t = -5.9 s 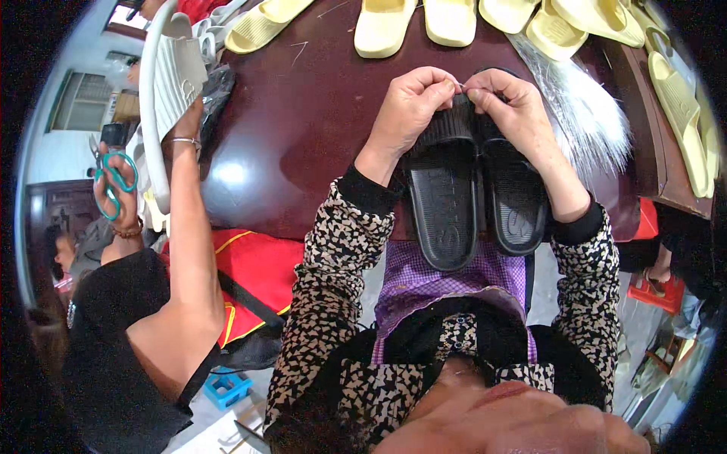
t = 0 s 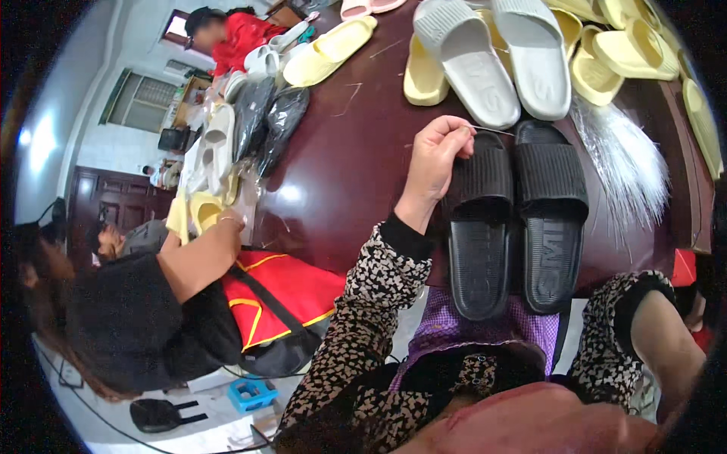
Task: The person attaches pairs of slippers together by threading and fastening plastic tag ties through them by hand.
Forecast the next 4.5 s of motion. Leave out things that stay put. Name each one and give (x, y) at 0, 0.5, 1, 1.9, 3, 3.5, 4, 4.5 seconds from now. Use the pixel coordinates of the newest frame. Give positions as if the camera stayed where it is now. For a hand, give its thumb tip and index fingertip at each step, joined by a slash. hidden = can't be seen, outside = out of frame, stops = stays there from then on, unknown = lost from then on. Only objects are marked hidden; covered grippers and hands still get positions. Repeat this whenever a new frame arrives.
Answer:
pair of black slippers: (513, 211) (513, 211) (513, 211) (513, 211) (502, 273) (503, 209) (513, 202) (626, 187)
thin plastic tag tie: (488, 129) (487, 136) (485, 137) (467, 163) hidden hidden hidden hidden
left hand: (466, 133)/(472, 136) (460, 134)/(467, 137) (457, 131)/(464, 133) (449, 149)/(456, 143) (301, 224)/(352, 165) (365, 162)/(419, 118) (439, 113)/(445, 109) (442, 124)/(448, 121)

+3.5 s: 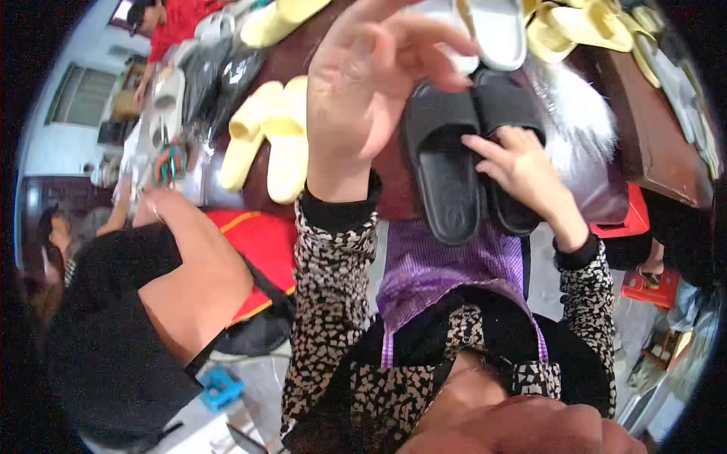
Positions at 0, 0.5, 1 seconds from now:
pair of black slippers: (475, 148) (486, 138) (603, 118)
left hand: (356, 23)/outside (403, 47)/(408, 45) (405, 59)/(411, 56)
right hand: (489, 162)/(479, 138) (499, 148)/(508, 142) (636, 136)/(642, 134)

